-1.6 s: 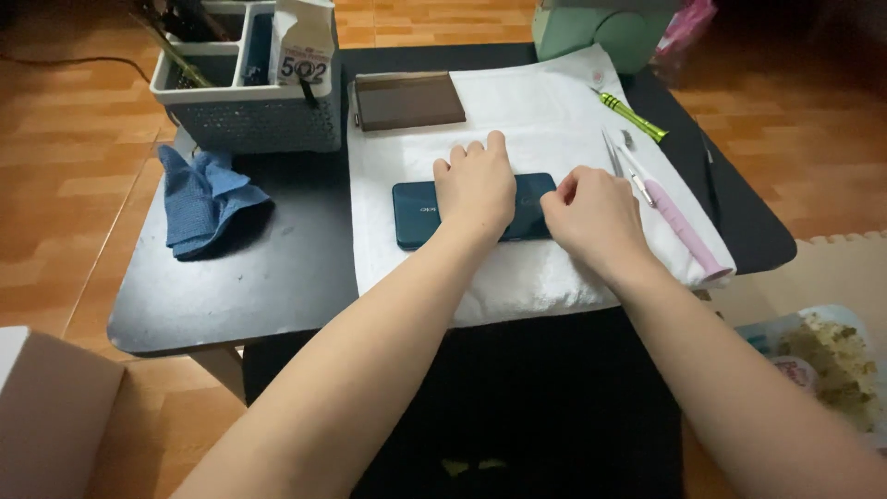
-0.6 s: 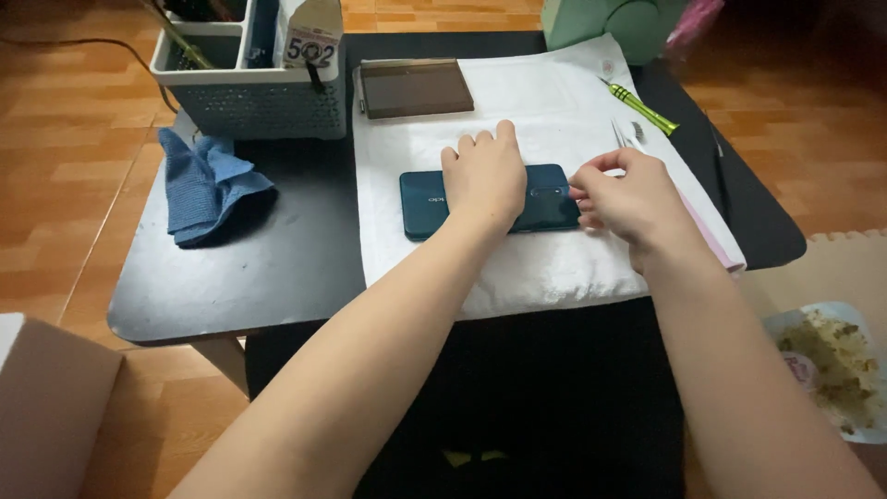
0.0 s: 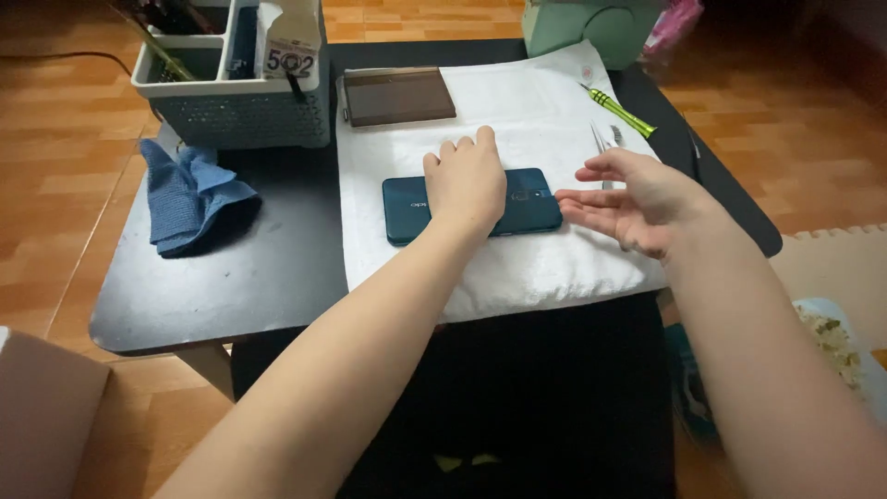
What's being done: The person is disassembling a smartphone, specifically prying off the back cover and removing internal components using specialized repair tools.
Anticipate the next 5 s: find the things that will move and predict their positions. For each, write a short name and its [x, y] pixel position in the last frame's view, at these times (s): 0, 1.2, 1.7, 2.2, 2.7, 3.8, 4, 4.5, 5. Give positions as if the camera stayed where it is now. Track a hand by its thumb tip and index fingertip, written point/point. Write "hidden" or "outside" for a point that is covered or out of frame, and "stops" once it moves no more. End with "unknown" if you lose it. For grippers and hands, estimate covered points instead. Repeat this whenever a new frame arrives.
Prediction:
left hand: [480, 173]/[486, 160] [480, 172]/[487, 160] [479, 174]/[486, 161] [480, 173]/[485, 163] [478, 166]/[485, 163] [476, 155]/[486, 154] [478, 153]/[486, 152] [479, 150]/[486, 150] [478, 132]/[479, 137]
right hand: [593, 163]/[579, 178] [575, 171]/[579, 175] [581, 169]/[582, 175] [577, 165]/[570, 172] [578, 162]/[571, 166] [568, 160]/[561, 164] [558, 160]/[549, 169] [553, 169]/[531, 171] [530, 176]/[504, 173]

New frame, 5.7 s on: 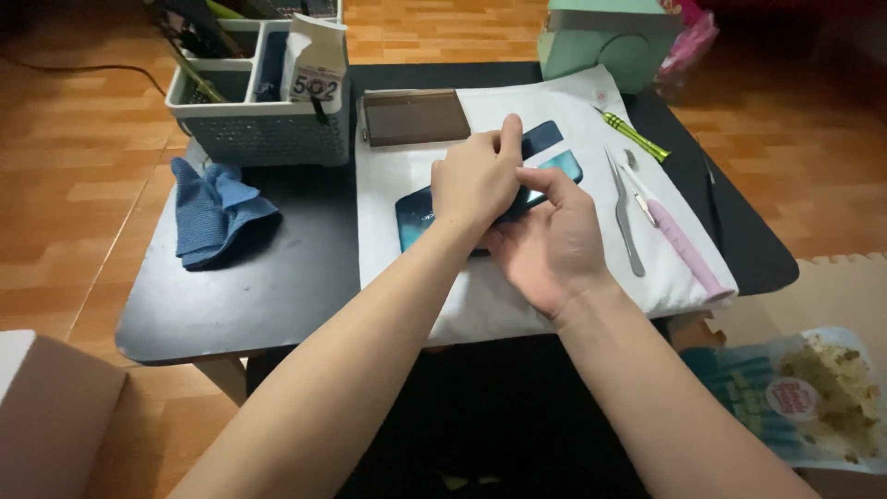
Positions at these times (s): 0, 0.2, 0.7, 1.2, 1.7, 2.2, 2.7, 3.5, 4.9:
teal phone back cover: [485, 191] [480, 169] [362, 124] [231, 190] [306, 245] [295, 243] [308, 239] stops
blue microfiber cloth: [218, 212] [218, 212] [218, 212] [218, 212] [195, 192] [205, 189] [419, 147] [659, 113] [680, 138]
pink and white toothbrush: [671, 231] [671, 231] [671, 231] [671, 231] [671, 231] [671, 231] [671, 231] [671, 231] [684, 247]
left hand: [519, 121]/[519, 164] [510, 101]/[520, 147] [362, 64]/[414, 109] [246, 134]/[305, 122] [177, 185]/[173, 166] [204, 218]/[185, 204] [420, 199]/[404, 152] [356, 246]/[312, 202] [462, 205]/[455, 179]
right hand: [519, 167]/[484, 169] [499, 152]/[467, 143] [342, 163]/[332, 125] [246, 240]/[231, 175] [280, 239]/[346, 209] [284, 233]/[332, 205] [425, 168]/[422, 132] [652, 126]/[668, 100] [621, 212]/[647, 215]

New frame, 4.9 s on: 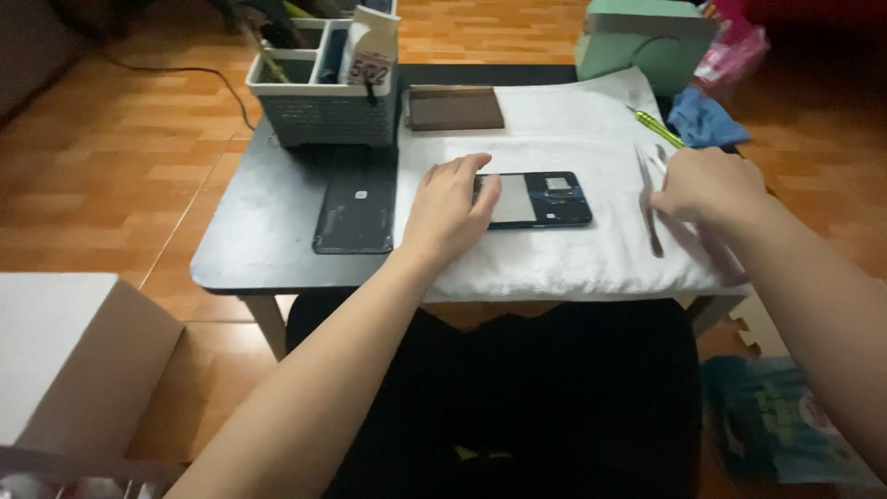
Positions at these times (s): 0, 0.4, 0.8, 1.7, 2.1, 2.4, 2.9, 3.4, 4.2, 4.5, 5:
pink and white toothbrush: [707, 229] [703, 218] [713, 210] [702, 217] stops
small metal pry blade: [661, 152] [661, 152] [635, 163] [565, 190] [569, 203] [570, 203] [569, 204] stops
left hand: [493, 177]/[488, 157] [390, 130]/[436, 129] [385, 132]/[434, 134] [424, 132]/[461, 155] [451, 146]/[461, 158] [502, 191]/[482, 165] [520, 200]/[488, 170] stops
right hand: [647, 196]/[673, 202] [657, 189]/[684, 183] [671, 195]/[694, 196] [566, 166]/[563, 181] [566, 171]/[574, 194] [568, 173]/[574, 196] [565, 178]/[579, 203] [557, 174]/[577, 206] [555, 182]/[586, 215] [555, 183]/[584, 217] [564, 195]/[575, 209]

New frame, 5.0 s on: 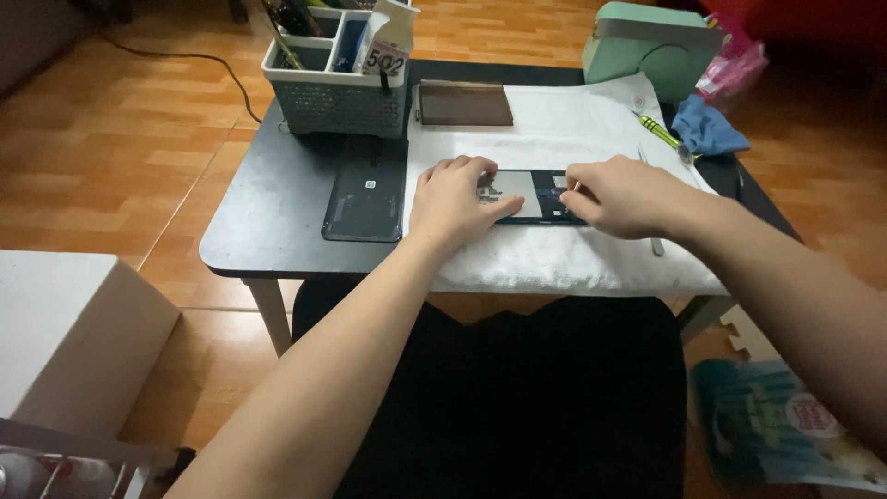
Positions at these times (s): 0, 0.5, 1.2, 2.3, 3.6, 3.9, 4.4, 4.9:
left hand: [528, 198]/[493, 170] [524, 199]/[492, 171] [527, 210]/[521, 175] [540, 242]/[552, 223] [540, 241]/[545, 224] [538, 242]/[545, 224] [553, 223]/[554, 217] [541, 212]/[563, 206]
right hand: [571, 195]/[581, 210] [564, 189]/[589, 210] [566, 185]/[562, 195] [567, 195]/[556, 185] [557, 201]/[564, 213] [564, 209]/[568, 211] [570, 211]/[572, 211] [577, 196]/[576, 204]

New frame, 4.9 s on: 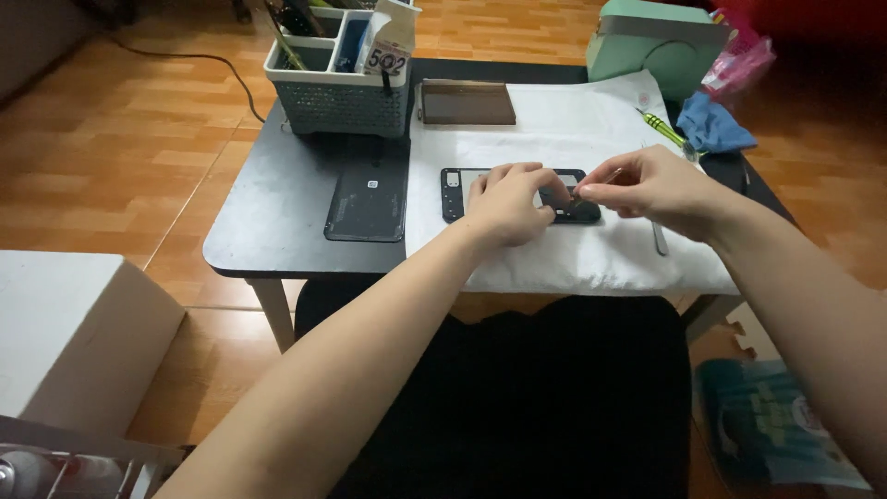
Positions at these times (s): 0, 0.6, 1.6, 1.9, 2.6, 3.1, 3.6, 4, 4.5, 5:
right hand: [580, 195]/[578, 203] [576, 177]/[575, 193] [579, 187]/[582, 199] [570, 183]/[594, 201] [574, 188]/[592, 207] [583, 195]/[581, 190] [577, 184]/[581, 194] [576, 179]/[584, 196] [571, 179]/[593, 207] [575, 184]/[590, 202]

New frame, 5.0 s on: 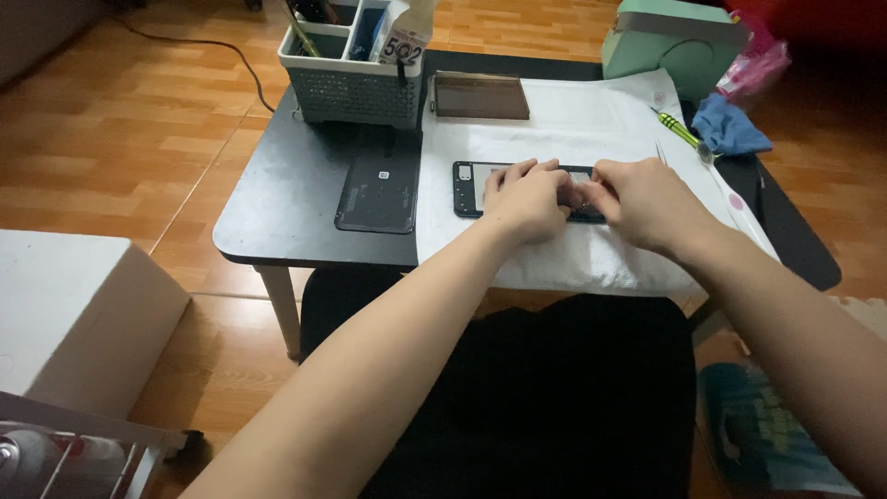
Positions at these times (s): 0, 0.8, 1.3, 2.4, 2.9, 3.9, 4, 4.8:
right hand: [588, 181]/[603, 199] [579, 186]/[599, 200] [595, 196]/[596, 197] [591, 200]/[583, 190] [594, 202]/[587, 195] [590, 202]/[590, 186] stops

